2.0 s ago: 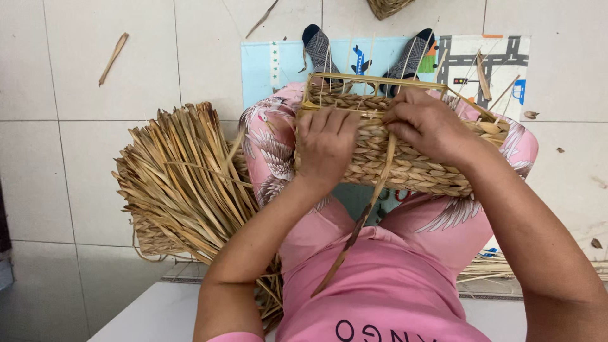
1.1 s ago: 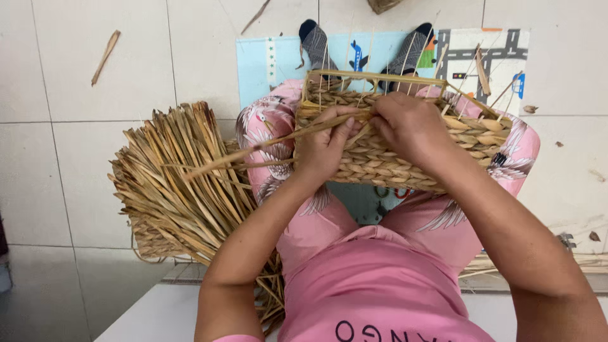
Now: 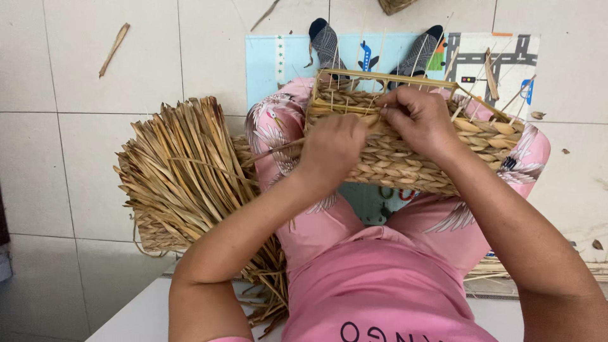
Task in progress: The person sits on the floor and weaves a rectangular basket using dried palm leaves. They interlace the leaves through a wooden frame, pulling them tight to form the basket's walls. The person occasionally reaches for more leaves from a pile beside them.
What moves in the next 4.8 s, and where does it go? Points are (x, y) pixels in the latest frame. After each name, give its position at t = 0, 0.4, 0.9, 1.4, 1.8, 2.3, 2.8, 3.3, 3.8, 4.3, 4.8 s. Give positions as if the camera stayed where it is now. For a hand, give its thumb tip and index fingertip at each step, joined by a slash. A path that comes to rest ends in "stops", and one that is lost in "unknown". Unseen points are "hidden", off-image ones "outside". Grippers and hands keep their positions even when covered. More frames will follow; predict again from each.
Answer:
broad dried palm leaf strip: (288, 145) (268, 132) (256, 129) (245, 127) (250, 111) (257, 88) (294, 85) (270, 97) (267, 147) (268, 106) (270, 65)
long thin dried palm leaf strip: (242, 177) (243, 157) (259, 173) (341, 142) (238, 175) (238, 176) (238, 177) (238, 176) (233, 172) (260, 165) (287, 157)
left hand: (353, 135)/(355, 126) (334, 118)/(340, 106) (361, 116)/(365, 105) (338, 118)/(342, 108) (342, 130)/(343, 121) (333, 120)/(332, 108) (338, 115)/(343, 113) (336, 116)/(335, 104) (339, 137)/(332, 123) (321, 114)/(313, 105) (331, 112)/(333, 97)
right hand: (384, 111)/(384, 104) (362, 123)/(368, 116) (372, 125)/(376, 117) (365, 122)/(361, 114) (367, 107)/(366, 101) (351, 114)/(356, 108) (358, 115)/(360, 109) (353, 114)/(352, 107) (351, 104)/(357, 101) (333, 115)/(340, 108) (342, 116)/(347, 108)

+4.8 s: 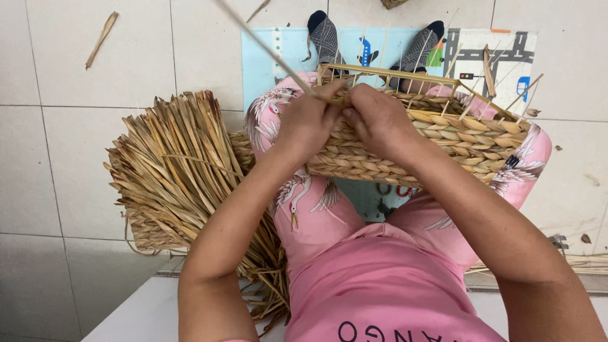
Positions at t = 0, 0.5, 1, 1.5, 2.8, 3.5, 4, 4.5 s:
broad dried palm leaf strip: (275, 57) (324, 100) (257, 123) (273, 91) (324, 90) (320, 88) (321, 88) (321, 82)
long thin dried palm leaf strip: (290, 153) (319, 145) hidden hidden (254, 147) (259, 149) (258, 151) (242, 156)
left hand: (337, 108)/(339, 93) (318, 113)/(317, 98) (321, 110)/(323, 102) (313, 115)/(309, 107) (324, 115)/(324, 101) (328, 110)/(327, 106) (325, 121)/(326, 102) (325, 102)/(324, 87)
right hand: (348, 112)/(353, 104) (343, 111)/(345, 104) (346, 102)/(350, 98) (331, 105)/(336, 100) (340, 113)/(341, 108) (342, 105)/(332, 105) (342, 101)/(335, 101) (340, 101)/(336, 103)

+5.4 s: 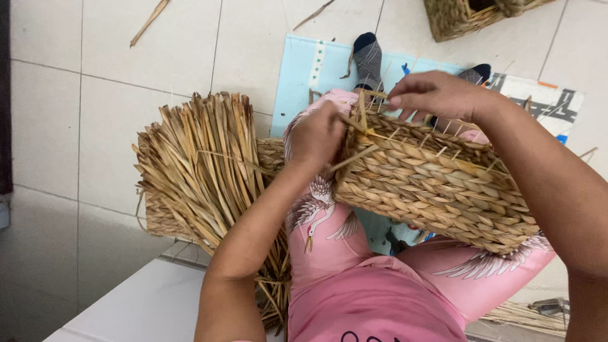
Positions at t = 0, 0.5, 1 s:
broad dried palm leaf strip: (350, 122) (339, 127) (321, 120)
left hand: (340, 120)/(338, 118) (332, 128)/(329, 124) (339, 161)/(338, 160)
right hand: (391, 105)/(391, 101) (377, 119)/(378, 110) (373, 128)/(367, 125)

